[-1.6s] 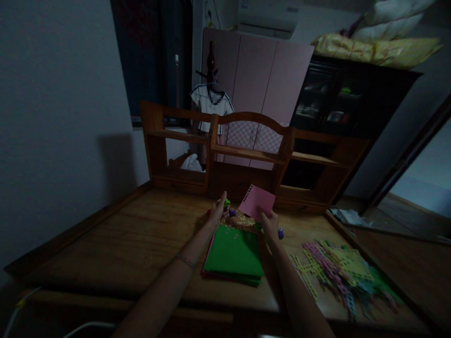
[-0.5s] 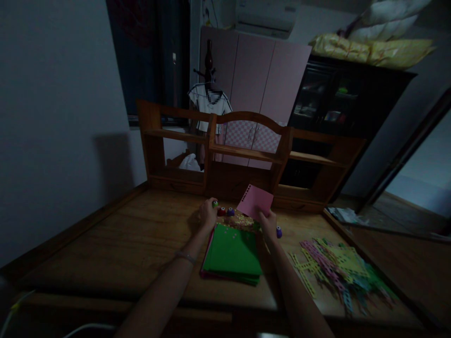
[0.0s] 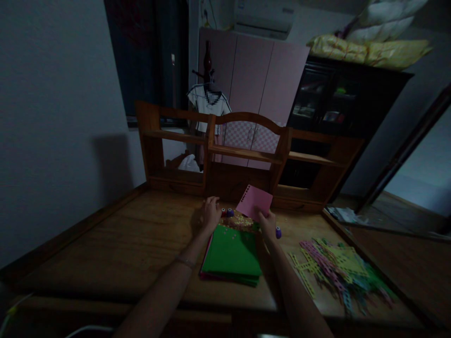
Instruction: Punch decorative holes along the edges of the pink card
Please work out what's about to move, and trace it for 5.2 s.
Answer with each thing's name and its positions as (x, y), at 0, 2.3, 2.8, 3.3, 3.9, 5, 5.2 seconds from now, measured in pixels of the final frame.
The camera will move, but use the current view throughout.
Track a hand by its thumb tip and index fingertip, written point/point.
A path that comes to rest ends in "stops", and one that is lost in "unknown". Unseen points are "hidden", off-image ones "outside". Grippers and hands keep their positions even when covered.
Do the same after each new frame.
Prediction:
pink card: (254, 203) (238, 200) (243, 203) (244, 201) (244, 202) (238, 200) (239, 201)
left hand: (219, 204)/(221, 199) (247, 215)/(248, 213) (250, 219)/(250, 216) (250, 216)/(253, 226) (251, 224)/(253, 223) (245, 212)/(243, 218) (246, 214)/(244, 219)

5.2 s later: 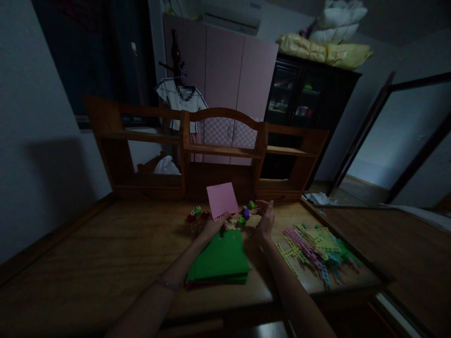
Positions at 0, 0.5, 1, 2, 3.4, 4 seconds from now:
left hand: (230, 213)/(229, 218) (232, 215)/(230, 223) (233, 217)/(230, 223) (233, 219)/(231, 223) stops
right hand: (273, 205)/(258, 204) (273, 205)/(258, 205) (267, 204)/(254, 206) (244, 208)/(241, 209) (240, 212)/(238, 214) (240, 212)/(238, 213)

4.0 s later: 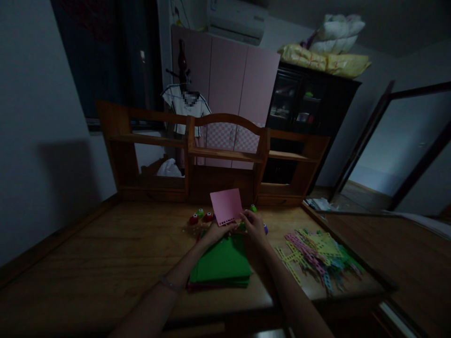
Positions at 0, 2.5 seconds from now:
pink card: (227, 207) (211, 198)
left hand: (238, 224)/(234, 223) (214, 204)/(218, 218)

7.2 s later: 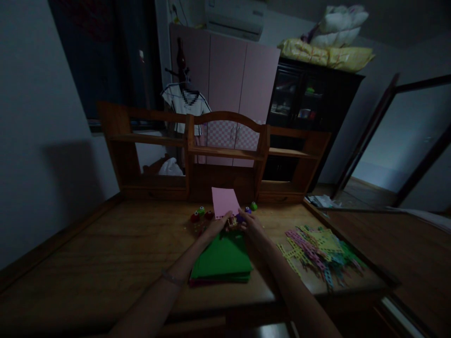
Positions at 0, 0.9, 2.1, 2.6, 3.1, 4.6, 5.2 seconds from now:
right hand: (240, 211)/(239, 216) (238, 214)/(238, 212) (236, 219)/(237, 215) (236, 220)/(236, 216) (236, 219)/(236, 215) (241, 212)/(239, 213) (242, 212)/(242, 213)

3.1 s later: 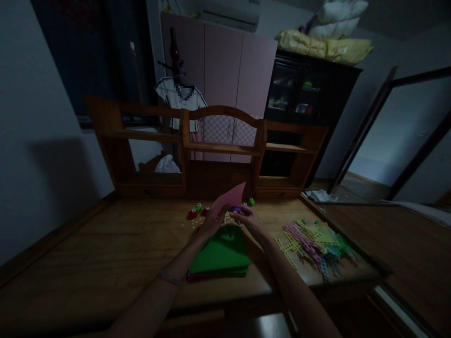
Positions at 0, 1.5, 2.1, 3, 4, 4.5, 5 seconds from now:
right hand: (233, 215)/(233, 211) (238, 208)/(236, 209) stops

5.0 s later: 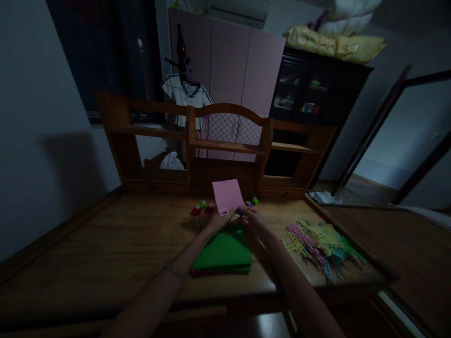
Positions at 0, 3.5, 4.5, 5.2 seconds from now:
pink card: (228, 196) (219, 191) stops
left hand: (236, 208)/(235, 204) (229, 201)/(228, 205) (233, 202)/(229, 198) (233, 204)/(231, 202)

